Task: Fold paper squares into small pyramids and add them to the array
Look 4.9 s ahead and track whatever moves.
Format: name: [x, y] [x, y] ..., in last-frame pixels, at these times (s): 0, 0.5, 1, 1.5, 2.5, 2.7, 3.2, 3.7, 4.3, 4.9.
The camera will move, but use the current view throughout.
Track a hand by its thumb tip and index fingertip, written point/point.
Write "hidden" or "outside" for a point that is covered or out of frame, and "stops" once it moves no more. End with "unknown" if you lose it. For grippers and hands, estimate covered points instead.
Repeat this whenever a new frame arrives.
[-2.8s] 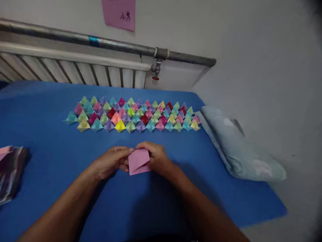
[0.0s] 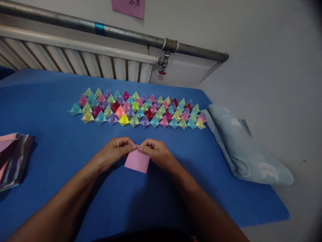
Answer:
pink folded origami paper: [137, 161] [137, 159] [137, 156] stops
left hand: [140, 145]/[133, 151] [140, 147]/[131, 150] [140, 152]/[139, 151] [139, 151]/[139, 150] [129, 149]/[133, 150] [130, 157]/[137, 157] [129, 159]/[132, 156] [129, 154]/[131, 154] [128, 151]/[125, 155] [129, 153]/[139, 151]
right hand: [138, 147]/[141, 151] [138, 147]/[141, 151] [138, 145]/[142, 150] [138, 148]/[141, 150] [142, 152]/[135, 151] [143, 152]/[136, 151] [150, 153]/[141, 150] [148, 153]/[144, 156] [147, 151]/[148, 156] [147, 152]/[149, 154]

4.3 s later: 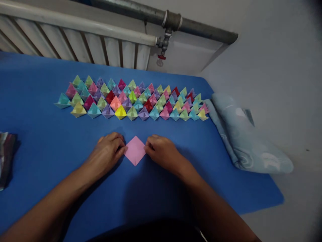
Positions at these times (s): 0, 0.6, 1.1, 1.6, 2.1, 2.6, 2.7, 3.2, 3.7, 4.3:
left hand: [127, 146]/[124, 150] [128, 148]/[139, 146] [128, 159]/[132, 153] [129, 155]/[133, 151] [128, 155]/[130, 148] [126, 149]/[126, 148] [127, 149]/[126, 149] [128, 145]/[124, 147] [129, 144]/[124, 145] [129, 146]/[129, 144]
right hand: [148, 145]/[148, 150] [147, 146]/[149, 149] [149, 147]/[149, 148] [148, 146]/[148, 147] [136, 151]/[132, 151] [135, 148]/[135, 150] [134, 148]/[135, 150] [135, 144]/[136, 148] [136, 144]/[136, 143] [134, 138]/[138, 137]

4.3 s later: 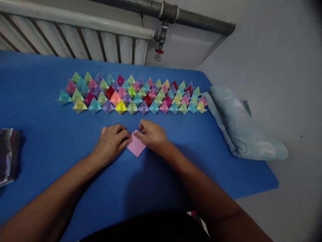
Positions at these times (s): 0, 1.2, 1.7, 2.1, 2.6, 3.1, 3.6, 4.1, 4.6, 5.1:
pink folded origami paper: [136, 143] [135, 142] [136, 143] [139, 146] [140, 120] [139, 131] [140, 133] [133, 139] [132, 148] [133, 141]
left hand: [131, 139]/[130, 137] [128, 145]/[127, 143] [134, 136]/[136, 132] [136, 142]/[132, 135] [140, 129]/[135, 121] [138, 126]/[133, 131] [136, 131]/[131, 133] [126, 139]/[129, 141] [126, 148]/[129, 147] [125, 146]/[126, 146]
right hand: [135, 131]/[139, 130] [137, 128]/[136, 128] [143, 125]/[146, 127] [146, 123]/[148, 125] [140, 123]/[139, 122] [138, 132]/[136, 129] [138, 133]/[138, 134] [136, 136]/[133, 140] [138, 151]/[133, 148] [142, 145]/[141, 146]

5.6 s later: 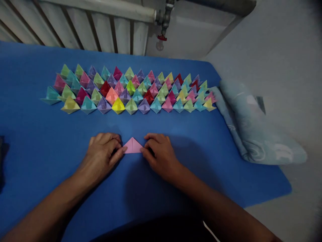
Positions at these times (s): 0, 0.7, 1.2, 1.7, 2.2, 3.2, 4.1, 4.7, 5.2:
pink folded origami paper: [133, 147] [132, 146] [134, 146] [129, 146] [128, 148] [133, 145] [131, 152] [130, 143] [126, 145]
left hand: [125, 147]/[120, 150] [126, 146]/[117, 150] [127, 157]/[136, 150] [124, 160]/[137, 150] [115, 174]/[127, 156] [126, 147]/[129, 138] [130, 154]/[129, 147] [130, 148]/[126, 137] [125, 144]/[118, 141]
right hand: [142, 148]/[145, 151] [142, 147]/[144, 151] [141, 146]/[146, 146] [142, 153]/[123, 145] [140, 155]/[125, 147] [136, 149]/[132, 134] [135, 152]/[134, 151] [137, 140]/[136, 129] [138, 136]/[138, 128]

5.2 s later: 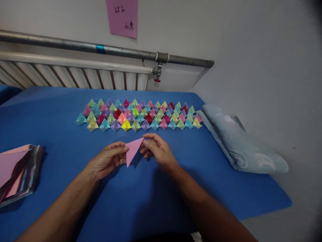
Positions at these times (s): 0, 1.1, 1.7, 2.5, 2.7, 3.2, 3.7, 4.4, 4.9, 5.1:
pink folded origami paper: [133, 150] [134, 151] [138, 153] [133, 160] [132, 159] [138, 154] [139, 149] [135, 151] [131, 157] [131, 158]
left hand: [132, 149]/[127, 148] [132, 150]/[134, 147] [136, 150]/[133, 152] [136, 148]/[134, 155] [134, 148]/[130, 154] [128, 141]/[128, 144] [135, 149]/[138, 152] [132, 145]/[137, 150] [132, 145]/[132, 153] [132, 146]/[130, 154]
right hand: [141, 142]/[141, 138] [137, 150]/[137, 146] [137, 150]/[139, 148] [138, 154]/[133, 156] [138, 155]/[132, 153] [140, 150]/[135, 148] [144, 148]/[136, 144] [143, 150]/[134, 146] [141, 153]/[129, 152] [140, 152]/[131, 152]

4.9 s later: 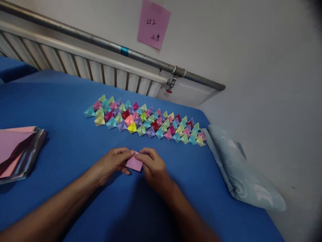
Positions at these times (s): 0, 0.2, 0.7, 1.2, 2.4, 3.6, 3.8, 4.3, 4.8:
pink folded origami paper: [134, 162] [134, 162] [134, 156] [133, 156] [133, 169] [135, 167] stops
left hand: [138, 150]/[136, 158] [138, 151]/[134, 158] [135, 147]/[132, 154] [135, 145]/[129, 154] [137, 163]/[137, 162] [131, 170]/[134, 170] [128, 173]/[136, 171] [130, 172]/[133, 169] [131, 168]/[131, 167]
right hand: [144, 160]/[133, 156] [144, 159]/[135, 156] [134, 160]/[136, 166] [135, 160]/[137, 166] [135, 165]/[137, 163] [142, 172]/[135, 170] [141, 174]/[134, 169] [140, 172]/[137, 172] [141, 171]/[140, 171]

